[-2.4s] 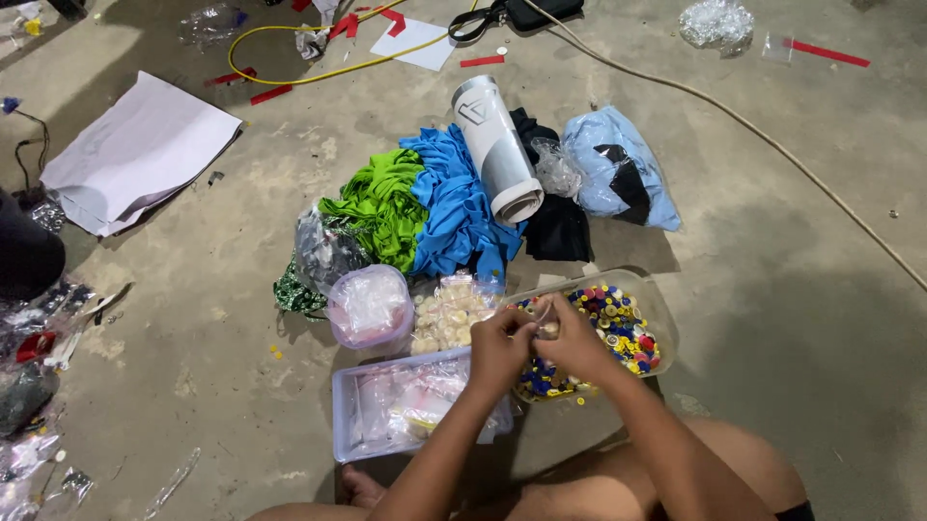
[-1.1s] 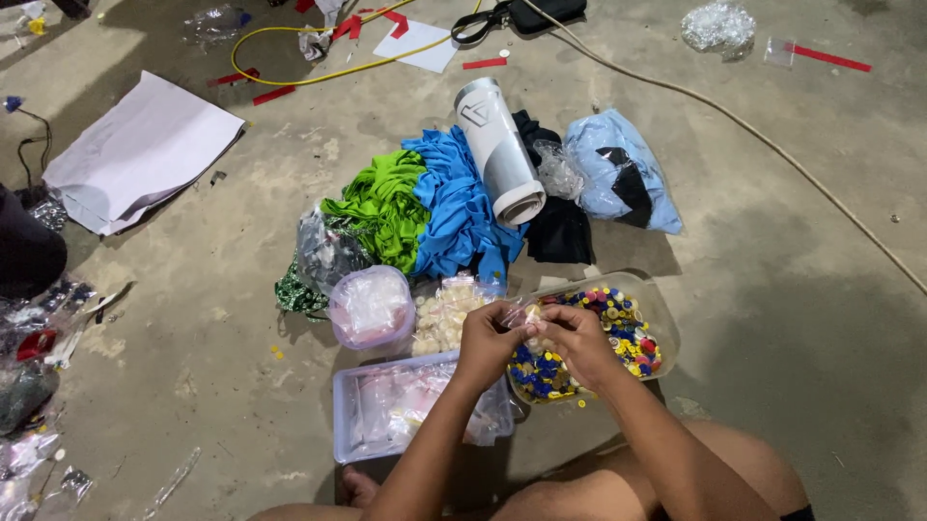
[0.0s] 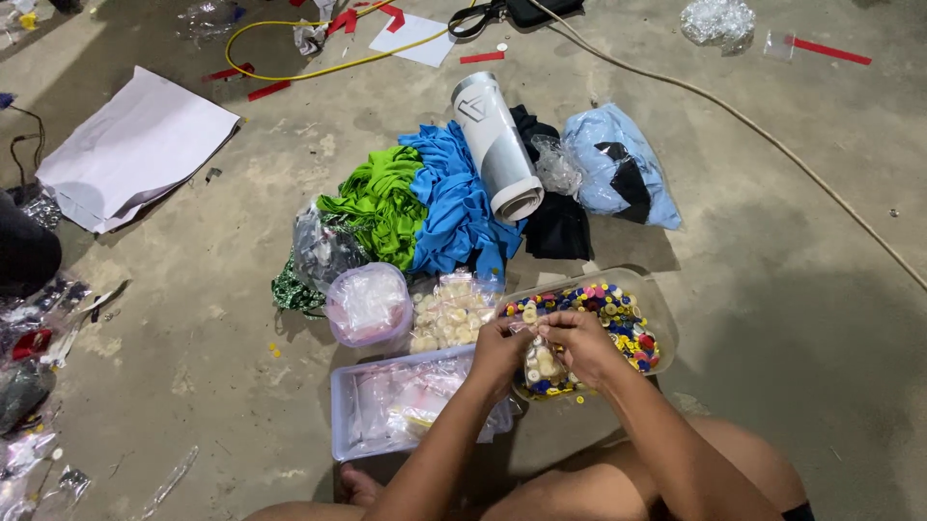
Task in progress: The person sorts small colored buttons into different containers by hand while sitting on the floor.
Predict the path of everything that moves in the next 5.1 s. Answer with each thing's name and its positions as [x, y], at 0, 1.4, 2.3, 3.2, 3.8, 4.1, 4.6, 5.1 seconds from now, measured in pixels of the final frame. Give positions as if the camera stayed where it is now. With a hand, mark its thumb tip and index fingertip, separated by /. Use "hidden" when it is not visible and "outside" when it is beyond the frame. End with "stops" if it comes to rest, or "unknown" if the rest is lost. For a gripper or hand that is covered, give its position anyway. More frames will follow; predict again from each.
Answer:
small clear bag of cream buttons: [540, 356] [536, 343] [466, 305] [468, 300] [455, 292] stops
small clear zip bag: hidden hidden hidden hidden [497, 342] [509, 319] [517, 331] [519, 340]
left hand: [543, 327]/[540, 329] [531, 321]/[534, 324] [462, 299]/[460, 294] [468, 291]/[473, 286] [504, 326]/[500, 321] [504, 317]/[502, 314] [521, 320]/[510, 314] [526, 323]/[515, 320]
right hand: [537, 328]/[537, 327] [547, 319]/[543, 327] [533, 316]/[530, 323] [482, 367]/[478, 366] [500, 334]/[499, 337] [514, 321]/[520, 294] [520, 331]/[526, 309] [525, 332]/[530, 300]

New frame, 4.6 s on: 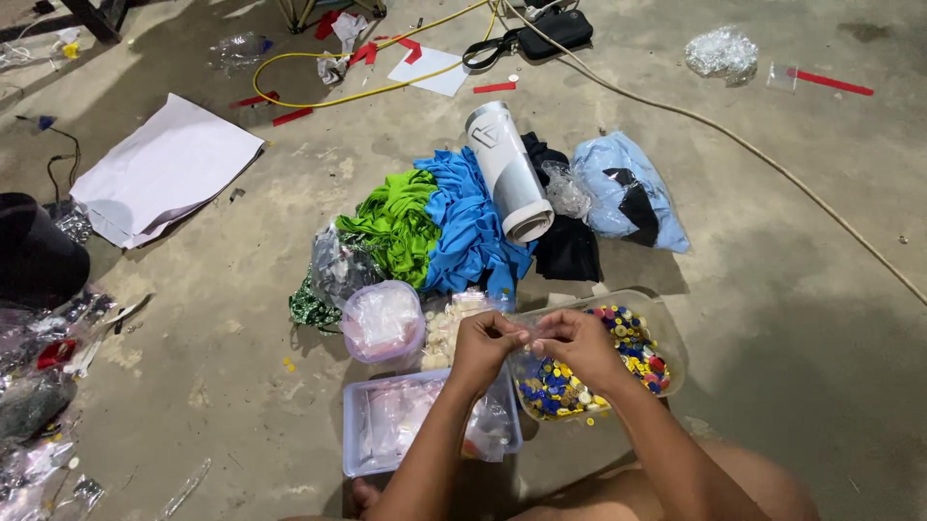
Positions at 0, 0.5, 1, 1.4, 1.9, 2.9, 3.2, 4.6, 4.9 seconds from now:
small clear zip bag: [527, 347] [530, 356] [532, 363] [537, 358] [539, 342] [549, 343] [552, 343] [554, 344] [546, 340]
left hand: [532, 336]/[521, 330] [537, 339]/[525, 336] [536, 342]/[530, 335] [539, 332]/[531, 326] [550, 330]/[523, 314] [553, 360]/[549, 338] [534, 342]/[541, 343] [554, 340]/[557, 352] [557, 356]/[554, 352]
right hand: [531, 347]/[536, 326] [535, 348]/[540, 317] [535, 351]/[539, 322] [542, 338]/[546, 316] [535, 365]/[526, 307] [528, 348]/[539, 327] [529, 355]/[530, 350] [541, 339]/[543, 350] [543, 359]/[549, 349]

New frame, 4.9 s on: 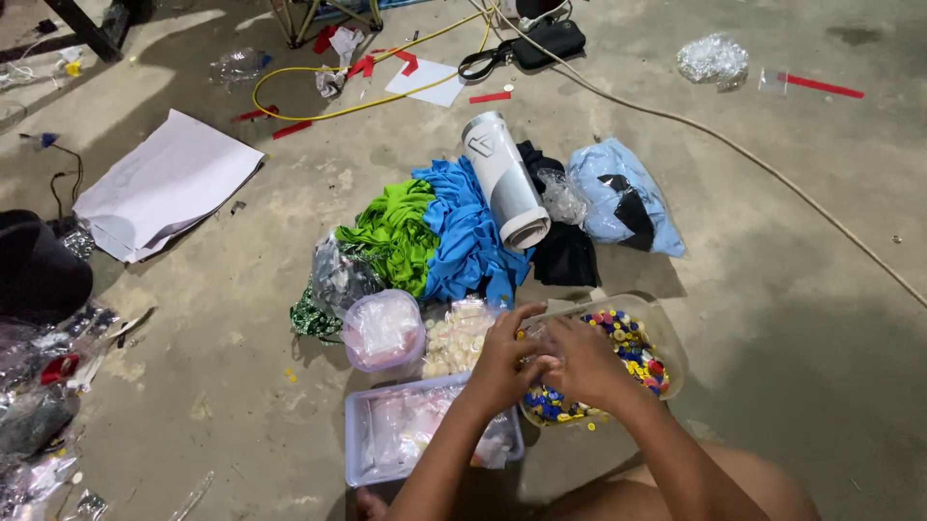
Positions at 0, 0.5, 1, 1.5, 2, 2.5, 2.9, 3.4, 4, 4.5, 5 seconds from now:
small clear zip bag: [545, 343] [558, 360] [551, 356] [578, 318] [572, 319] [557, 335] [559, 336] [571, 324] [556, 341] [580, 320] [573, 321]
left hand: [556, 359]/[553, 355] [566, 373]/[567, 369] [560, 374]/[566, 363] [532, 357]/[540, 345] [538, 351]/[535, 352] [537, 331]/[535, 332] [522, 327]/[532, 323] [531, 362]/[537, 354] [558, 348]/[552, 339] [535, 327]/[537, 327] [566, 388]/[566, 381]
right hand: [542, 362]/[548, 352] [557, 371]/[547, 344] [548, 372]/[555, 364] [555, 324]/[567, 323] [558, 323]/[562, 323] [544, 344]/[550, 334] [544, 333]/[553, 335] [550, 327]/[565, 330] [546, 343]/[558, 343] [550, 327]/[569, 326] [550, 324]/[564, 329]

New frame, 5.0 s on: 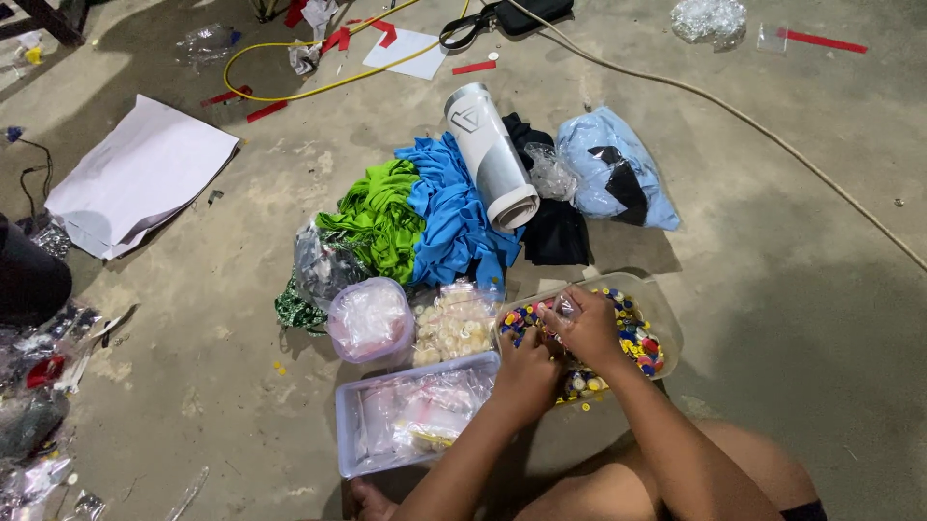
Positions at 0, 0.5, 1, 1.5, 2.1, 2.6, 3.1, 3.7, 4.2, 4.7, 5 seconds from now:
small clear zip bag: [565, 307] [551, 322] [547, 328] [577, 302] [577, 299] [573, 303] [545, 327] [543, 329] [584, 294] stops
left hand: [559, 375]/[559, 367] [529, 320]/[530, 327] [541, 331]/[538, 339] [534, 329]/[534, 327] [547, 353]/[548, 355] [541, 345]/[543, 328] [532, 325]/[521, 320] [542, 332]/[536, 326] [552, 347]/[554, 343] [590, 340]/[588, 328] [561, 330]/[562, 334]
right hand: [541, 310]/[555, 315] [536, 318]/[541, 321] [538, 326]/[544, 328] [550, 306]/[565, 304] [552, 301]/[569, 306] [552, 304]/[561, 307] [539, 319]/[537, 320] [530, 326]/[537, 329] [556, 297]/[572, 298] stops

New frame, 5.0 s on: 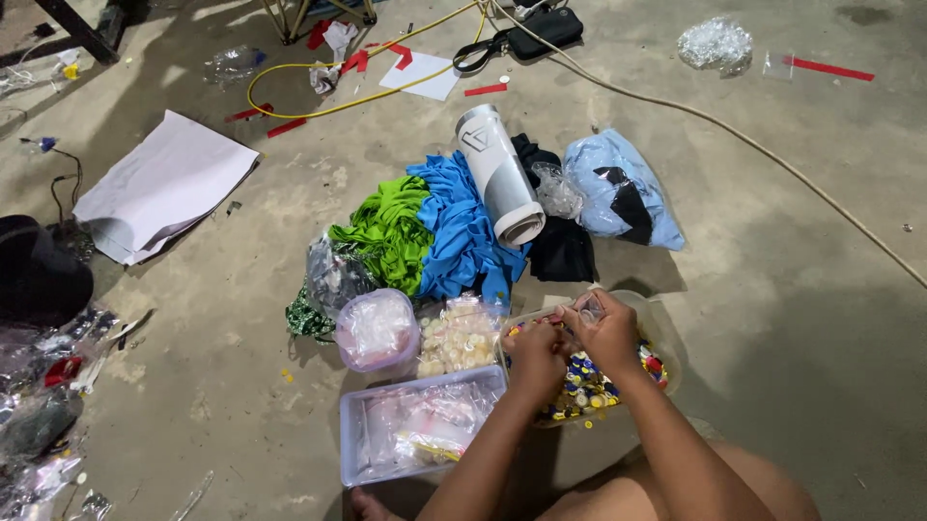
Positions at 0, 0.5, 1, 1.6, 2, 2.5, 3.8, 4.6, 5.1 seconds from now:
small clear zip bag: [588, 308] [571, 324] [565, 333] [551, 343] [553, 345] [577, 325] [542, 336] [510, 349] [530, 353]
left hand: [565, 346]/[566, 350] [543, 329]/[544, 329] [539, 338]/[540, 342] [541, 344]/[542, 338] [556, 349]/[548, 346] [518, 312]/[523, 315] [557, 350]/[541, 303] [543, 352]/[516, 343] [561, 360]/[535, 347]
right hand: [564, 309]/[577, 311] [556, 323]/[562, 325] [556, 326]/[563, 329] [543, 337]/[548, 341] [541, 338]/[545, 344] [547, 320]/[564, 324] [527, 352]/[530, 319] [610, 338]/[620, 337] [596, 319]/[591, 316]

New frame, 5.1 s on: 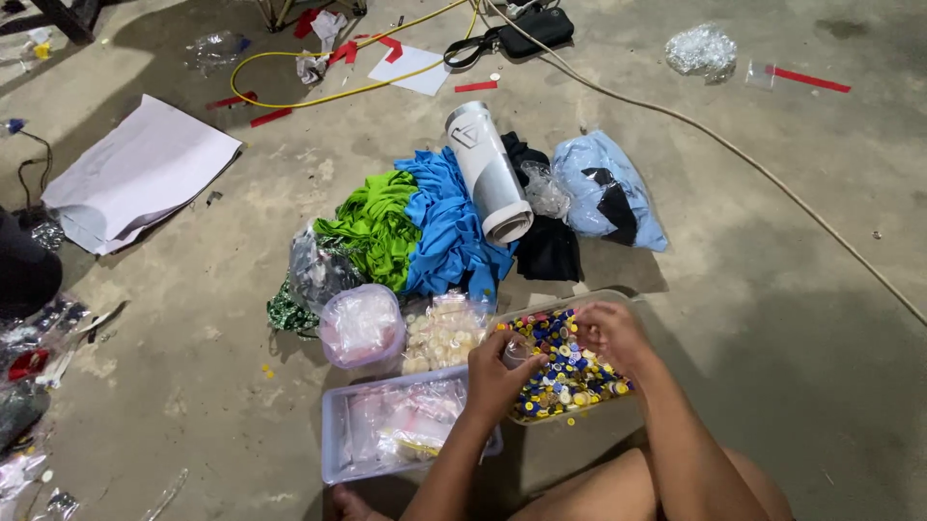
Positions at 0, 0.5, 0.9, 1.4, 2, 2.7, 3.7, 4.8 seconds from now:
small clear zip bag: [517, 350] [517, 352] [526, 358] [525, 359] [525, 360] [526, 357] [536, 361] [526, 359]
round cream button: hidden hidden hidden hidden hidden hidden [569, 332] [526, 349]
right hand: [581, 318]/[576, 315] [576, 324]/[576, 324] [583, 337]/[567, 327] [594, 352]/[584, 329] [568, 337]/[570, 332] [570, 346]/[576, 348] [589, 308]/[569, 306] [529, 350]/[524, 346]

